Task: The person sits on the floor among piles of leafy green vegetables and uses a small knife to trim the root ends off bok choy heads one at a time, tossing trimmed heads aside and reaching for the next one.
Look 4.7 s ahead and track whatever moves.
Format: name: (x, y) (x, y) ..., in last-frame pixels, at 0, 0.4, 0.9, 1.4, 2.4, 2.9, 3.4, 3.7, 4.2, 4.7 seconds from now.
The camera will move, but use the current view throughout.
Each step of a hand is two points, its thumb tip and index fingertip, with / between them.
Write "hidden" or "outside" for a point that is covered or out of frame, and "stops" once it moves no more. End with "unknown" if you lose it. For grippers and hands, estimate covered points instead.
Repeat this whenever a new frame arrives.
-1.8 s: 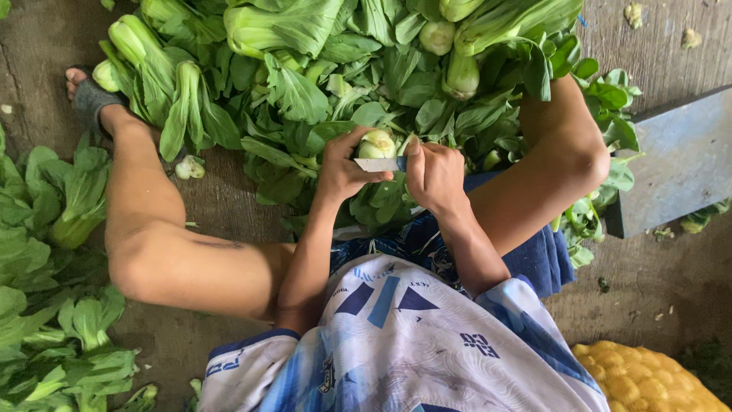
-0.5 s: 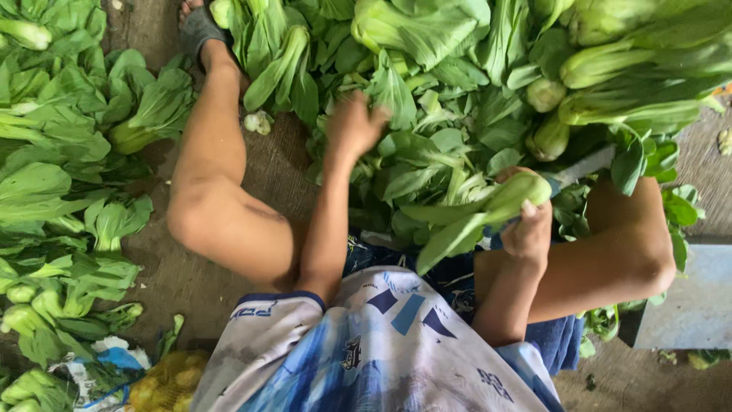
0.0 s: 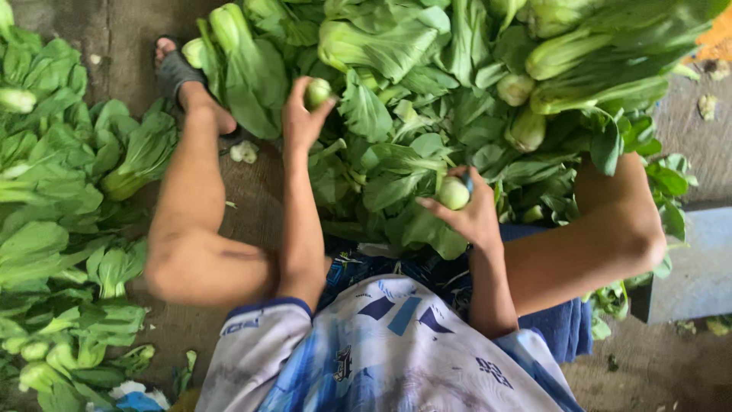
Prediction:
small knife with blue handle: (468, 180) (441, 194) (451, 193) (467, 186) (501, 172) (496, 175) (536, 181) (516, 175) (469, 210) (469, 204)
slender bok choy head: (451, 197) (436, 215) (443, 210) (470, 194) hidden hidden hidden hidden hidden hidden
small bok choy head: (317, 95) (421, 177) (412, 196) (480, 162) hidden hidden hidden hidden hidden hidden
large broad-leaved bok choy head: (375, 44) (375, 44) (375, 44) (375, 44) (375, 44) (386, 68) (400, 141) (420, 148) (440, 174) (446, 190)
left hand: (334, 98)/(314, 77) (436, 196)/(426, 161) (419, 221)/(419, 189) (427, 133)/(414, 130) outside (360, 88)/(315, 66) (362, 129)/(387, 94) (429, 180)/(408, 113) (455, 203)/(433, 142) (446, 207)/(434, 154)
right hand: (425, 204)/(448, 183) (420, 221)/(440, 190) (426, 219)/(447, 191) (504, 165)/(494, 143) (478, 176)/(477, 165) (480, 181)/(475, 171) (522, 188)/(507, 170) (497, 192)/(492, 176) (503, 201)/(497, 216) (499, 195)/(492, 209)

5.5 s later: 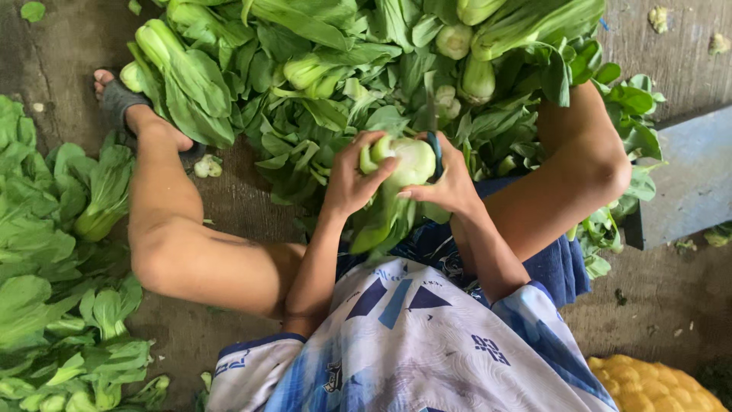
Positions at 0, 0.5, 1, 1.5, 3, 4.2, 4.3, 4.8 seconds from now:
small knife with blue handle: (432, 132) (621, 117) (648, 149) (640, 166) (412, 157) (548, 14) outside (571, 42)
large broad-leaved bok choy head: (400, 169) (515, 184) (541, 212) (536, 217) hidden (473, 113) (440, 88) (294, 103)
plump bok choy head: (478, 78) (478, 78) (486, 81) (505, 96) (379, 142) (426, 67) (393, 50) (164, 58)
left hand: (395, 160)/(386, 137) (369, 143)/(350, 116) (465, 94)/(487, 87) (452, 136)/(485, 75) (389, 180)/(385, 135) (394, 88)/(357, 36) (415, 117)/(391, 42) (256, 116)/(252, 83)
right hand: (401, 193)/(413, 140) (617, 199)/(572, 132) (641, 244)/(612, 153) (610, 258)/(595, 170) (384, 181)/(411, 123) (519, 67)/(481, 32) (476, 59)/(453, 29) (552, 49)/(528, 50)

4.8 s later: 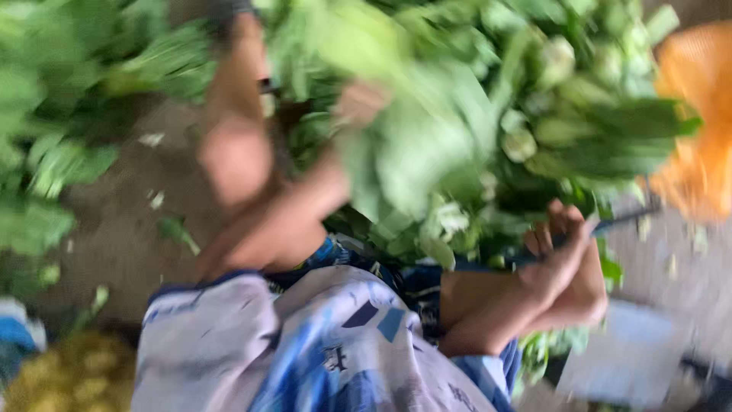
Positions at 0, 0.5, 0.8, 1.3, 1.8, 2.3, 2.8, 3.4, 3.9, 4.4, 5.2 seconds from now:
small knife with blue handle: (606, 224) (562, 242) (556, 258) (528, 249) (528, 252) (513, 258) (521, 252) (463, 231) (436, 230) (477, 228) (577, 267)
long leafy bok choy head: (431, 69) (431, 69) (431, 69) (431, 69) (427, 89) (443, 155) (443, 155) (443, 187) (447, 214) (460, 221) (519, 268)
pale-stemmed bok choy head: (407, 111) (407, 111) (407, 111) (407, 111) (407, 111) (407, 111) (407, 111) hidden hidden hidden (382, 190)
left hand: (377, 129)/(378, 100) (393, 98)/(383, 68) (429, 140)/(450, 91) (425, 141)/(448, 100) (415, 112)/(427, 90) (340, 154)/(307, 117) (408, 167)/(412, 145) (427, 205)/(435, 164) (426, 232)/(430, 195) (438, 246)/(435, 202) (368, 216)/(377, 181)
right hand: (591, 220)/(573, 210) (542, 238)/(530, 232) (532, 249)/(524, 246) (503, 240)/(499, 239) (502, 245)/(500, 239) (496, 246)/(491, 242) (503, 247)/(488, 243) (462, 236)/(458, 240) (465, 231)/(451, 248) (472, 232)/(460, 235) (542, 288)/(547, 252)

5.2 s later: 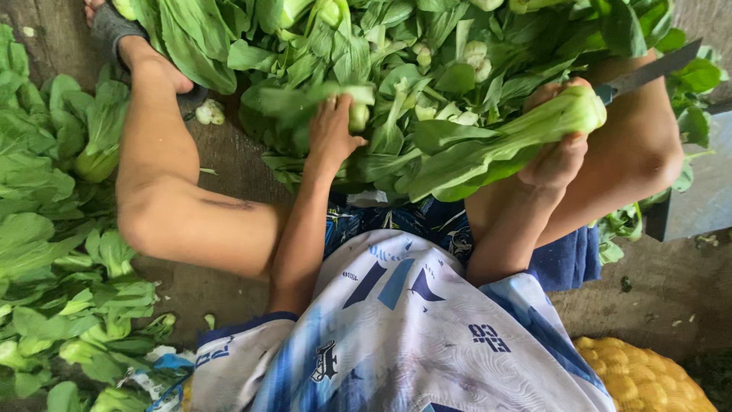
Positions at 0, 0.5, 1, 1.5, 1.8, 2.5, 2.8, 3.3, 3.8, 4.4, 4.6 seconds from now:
small knife with blue handle: (623, 84) (523, 104) (393, 135) (397, 140) (405, 134) (473, 97) (479, 98) (632, 101) (654, 115) (586, 130) (456, 135)
long leafy bok choy head: (520, 135) (491, 146) (405, 157) (409, 159) (413, 147) (432, 147) (432, 146) (526, 124) (558, 148) (525, 156) (443, 159)
pale-stemmed bok choy head: (356, 112) (359, 100) (379, 111) (382, 125) (381, 130) (405, 119) (427, 94) (534, 79) (578, 93) (514, 117) (423, 123)
stout bok choy head: hidden hidden hidden hidden hidden hidden hidden hidden hidden (342, 127) (356, 108)
left hand: (362, 145)/(351, 103) (372, 122)/(352, 79) (398, 144)/(375, 95) (399, 157)/(377, 106) (398, 164)/(375, 112) (365, 98)/(382, 74) (398, 99)/(409, 76) (375, 77)/(387, 68) (358, 139)/(353, 127) (349, 154)/(330, 113) (375, 142)/(347, 73)
right hand: (576, 139)/(575, 84) (457, 167)/(483, 121) (388, 166)/(406, 129) (393, 168)/(410, 136) (396, 160)/(415, 127) (430, 145)/(444, 108) (434, 150)/(452, 108) (575, 123)/(589, 67) (624, 150)/(637, 84) (496, 169)/(536, 122) (417, 171)/(444, 125)

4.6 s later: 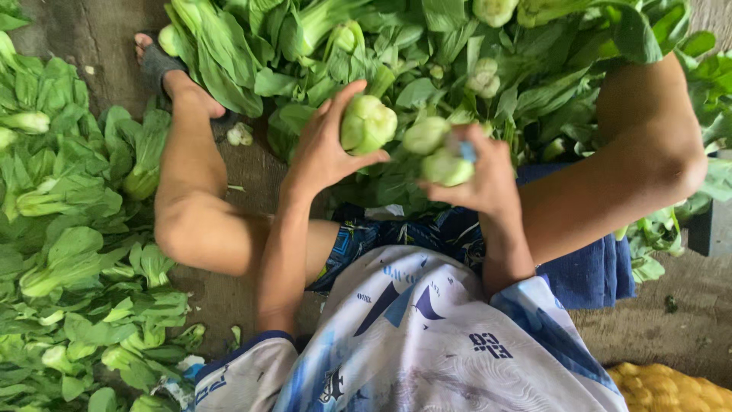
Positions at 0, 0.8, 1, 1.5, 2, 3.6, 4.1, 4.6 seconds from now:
small knife with blue handle: (464, 147) (413, 154) (416, 156) (482, 119) (458, 99) (605, 78) (545, 81) (487, 136)
long leafy bok choy head: (446, 169) (416, 170) (416, 170) (444, 152) (415, 162) (130, 81) hidden hidden
pale-stemmed bok choy head: (426, 135) (411, 126) (412, 126) (424, 116) (411, 112) (93, 78) hidden hidden
stout bok choy head: (366, 125) (385, 141) (386, 146) (389, 140) (335, 211) hidden hidden hidden
narrow bok choy head: (345, 41) (345, 41) (345, 41) (345, 41) (345, 41) (345, 41) (345, 41) (364, 54)
left hand: (385, 156)/(357, 93) (399, 165)/(377, 117) (398, 169)/(378, 124) (383, 158)/(384, 117) (324, 212)/(329, 161) (124, 102)/(98, 80) (304, 8)/outside (380, 72)/(352, 38)
right hand: (427, 183)/(452, 138) (402, 176)/(418, 138) (403, 178)/(420, 139) (429, 162)/(448, 121) (455, 144)/(402, 114) (598, 42)/(590, 52) (525, 86)/(509, 86) (475, 130)/(465, 130)

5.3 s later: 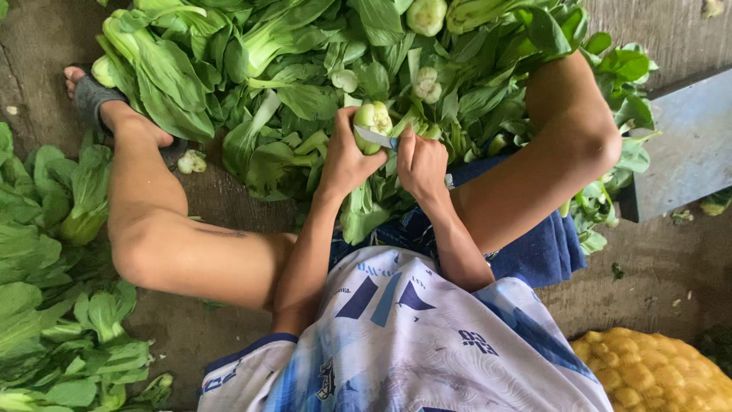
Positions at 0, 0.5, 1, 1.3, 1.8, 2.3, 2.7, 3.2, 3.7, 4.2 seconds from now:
small knife with blue handle: (383, 140) (387, 146) (433, 114) (492, 84) (479, 86) (486, 98) (394, 119) (380, 122) (388, 113) (413, 88)
narrow bok choy head: (371, 128) (374, 139) (393, 147) (430, 153) (419, 149) (421, 161) (400, 140) (389, 138) (381, 130) (394, 154)
large round-based bok choy head: (272, 41) (272, 41) (272, 41) (272, 41) (260, 23) (257, 62) (316, 93) (339, 102) (343, 107) (351, 114)
left hand: (385, 149)/(360, 110) (387, 159)/(365, 126) (368, 123)/(370, 103) (265, 57)/(267, 60) (254, 29)/(216, 47) (247, 63)/(232, 50) (362, 117)/(322, 58) (376, 137)/(347, 80) (373, 151)/(349, 97) (350, 148)/(338, 87)
right hand: (406, 131)/(404, 154) (417, 136)/(406, 155) (401, 140)/(405, 117) (481, 123)/(447, 100) (457, 132)/(436, 105) (447, 160)/(444, 116) (393, 145)/(403, 108) (386, 149)/(391, 106) (395, 135)/(407, 102) (402, 157)/(392, 115)

